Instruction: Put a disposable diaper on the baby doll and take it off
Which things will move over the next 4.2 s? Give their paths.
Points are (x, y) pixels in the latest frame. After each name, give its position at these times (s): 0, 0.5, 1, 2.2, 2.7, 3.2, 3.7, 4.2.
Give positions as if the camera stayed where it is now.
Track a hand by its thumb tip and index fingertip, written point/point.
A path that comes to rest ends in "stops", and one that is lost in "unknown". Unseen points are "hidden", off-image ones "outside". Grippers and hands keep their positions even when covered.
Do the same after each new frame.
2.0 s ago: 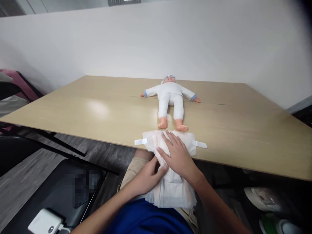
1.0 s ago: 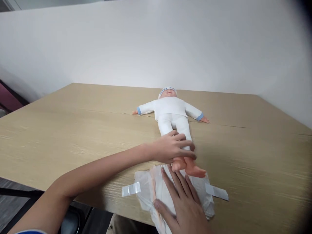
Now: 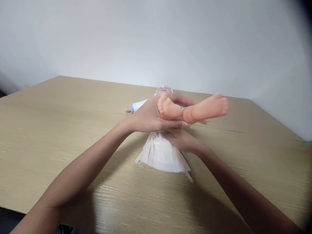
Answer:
baby doll in white outfit: (165, 104) (166, 118) (164, 119) (165, 131) stops
white disposable diaper: (163, 148) (164, 155) (164, 155) (166, 149) (167, 120) (167, 137) (169, 141) (169, 142)
left hand: (193, 129)/(196, 112) (173, 155)/(177, 136) (137, 155)/(149, 150) (153, 138)/(151, 139) (158, 103)/(155, 107) (155, 117)/(151, 125) (180, 122)/(178, 118) (184, 138)/(181, 124)
right hand: (167, 133)/(163, 129) (184, 146)/(177, 125) (190, 152)/(177, 147) (187, 145)/(183, 146) (180, 108)/(178, 113) (183, 123)/(180, 125) (194, 141)/(195, 140) (197, 138)/(203, 147)

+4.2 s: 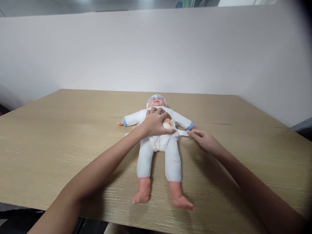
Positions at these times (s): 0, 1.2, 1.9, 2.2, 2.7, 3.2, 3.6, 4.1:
white disposable diaper: (162, 136) (155, 133) (153, 134) (154, 135) (156, 134) stops
left hand: (175, 132)/(171, 119) (131, 133)/(132, 127) (142, 118)/(137, 125) (146, 110)/(145, 122) (146, 118)/(141, 116) (155, 152)/(149, 150) (156, 147)/(148, 147) (155, 146)/(149, 147)
right hand: (186, 130)/(193, 139) (164, 124)/(159, 121) (145, 124)/(145, 115) (148, 120)/(147, 113) (156, 119)/(150, 112) (164, 153)/(166, 155) (163, 148)/(163, 149) (163, 149)/(164, 149)

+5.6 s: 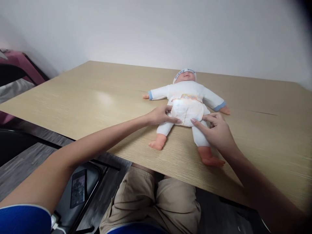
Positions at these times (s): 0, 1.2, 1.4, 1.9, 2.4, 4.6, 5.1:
baby doll in white outfit: (187, 99) (187, 99) (187, 99) (186, 102) (235, 177) hidden outside
white disposable diaper: (187, 110) (187, 110) (188, 110) (186, 114) (261, 231) hidden outside
left hand: (182, 122)/(180, 117) (178, 112)/(176, 112) (172, 109)/(171, 104) (168, 97)/(166, 87) (172, 166)/(163, 146) unknown
right hand: (192, 120)/(197, 120) (194, 119)/(197, 119) (202, 120)/(202, 119) (205, 101)/(209, 97) (252, 139)/(239, 121) unknown

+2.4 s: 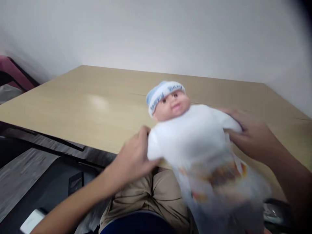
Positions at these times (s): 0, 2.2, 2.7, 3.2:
baby doll in white outfit: (205, 156) hidden outside (158, 216)
white disposable diaper: (222, 192) hidden outside outside

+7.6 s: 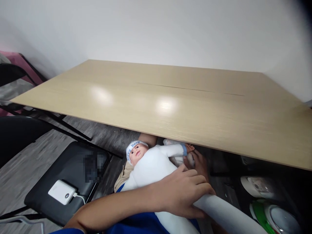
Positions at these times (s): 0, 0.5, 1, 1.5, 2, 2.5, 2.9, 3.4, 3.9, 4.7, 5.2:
baby doll in white outfit: (161, 174) (158, 172) (157, 172) (157, 175) (161, 184) (191, 181) (186, 142) (183, 136) (181, 111) (183, 85) (182, 84)
white disposable diaper: (179, 155) (179, 155) (178, 156) (183, 173) stops
left hand: (209, 218)/(211, 194) (209, 220)/(211, 195) (209, 228)/(210, 204) (207, 233)/(214, 213) (134, 181)/(128, 172) (143, 168)/(145, 145) (153, 127)/(158, 113) (151, 122)/(146, 114) (156, 103)/(151, 99) (160, 81)/(156, 77) (159, 83)/(155, 74)

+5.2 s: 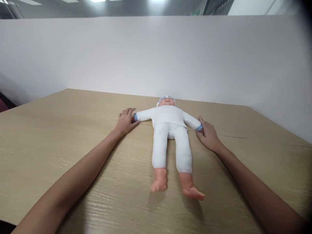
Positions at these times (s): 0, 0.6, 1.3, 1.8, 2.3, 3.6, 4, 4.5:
left hand: (140, 121)/(136, 110) outside outside outside unknown
right hand: (196, 130)/(199, 117) outside outside outside unknown

